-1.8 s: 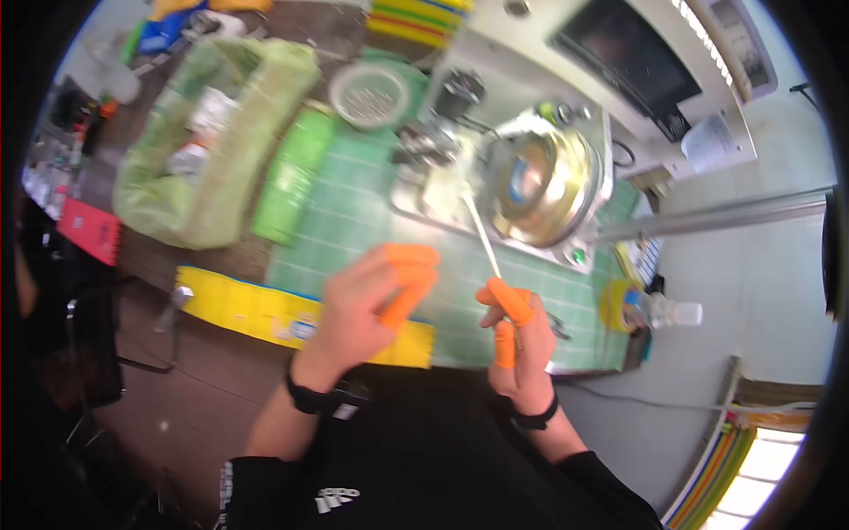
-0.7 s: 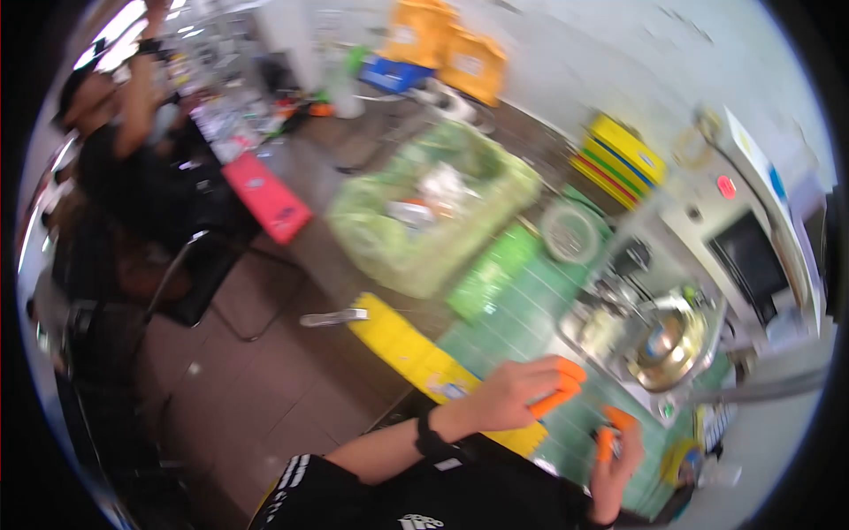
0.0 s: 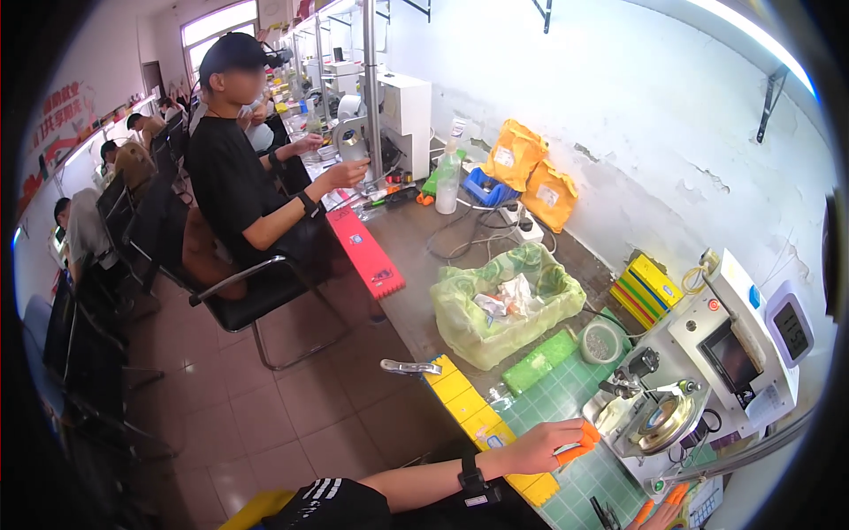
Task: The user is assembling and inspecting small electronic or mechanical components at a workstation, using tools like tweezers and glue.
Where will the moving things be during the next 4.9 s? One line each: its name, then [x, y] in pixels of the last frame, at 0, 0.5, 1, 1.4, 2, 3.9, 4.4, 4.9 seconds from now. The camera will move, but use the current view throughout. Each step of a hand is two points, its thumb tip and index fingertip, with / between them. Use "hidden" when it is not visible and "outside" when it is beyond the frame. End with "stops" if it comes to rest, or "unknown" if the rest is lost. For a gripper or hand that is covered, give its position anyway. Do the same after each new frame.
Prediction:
left hand: [584, 452]/[590, 447] [594, 431]/[601, 426] [607, 362]/[609, 359] [612, 368]/[614, 364] [625, 367]/[622, 365] [615, 367]/[616, 364] stops
right hand: [647, 504]/[676, 486] outside/[608, 526] [512, 526]/[497, 520] [525, 524]/[507, 525] [540, 515]/[520, 521] [535, 509]/[525, 511] [539, 508]/[524, 514] unknown

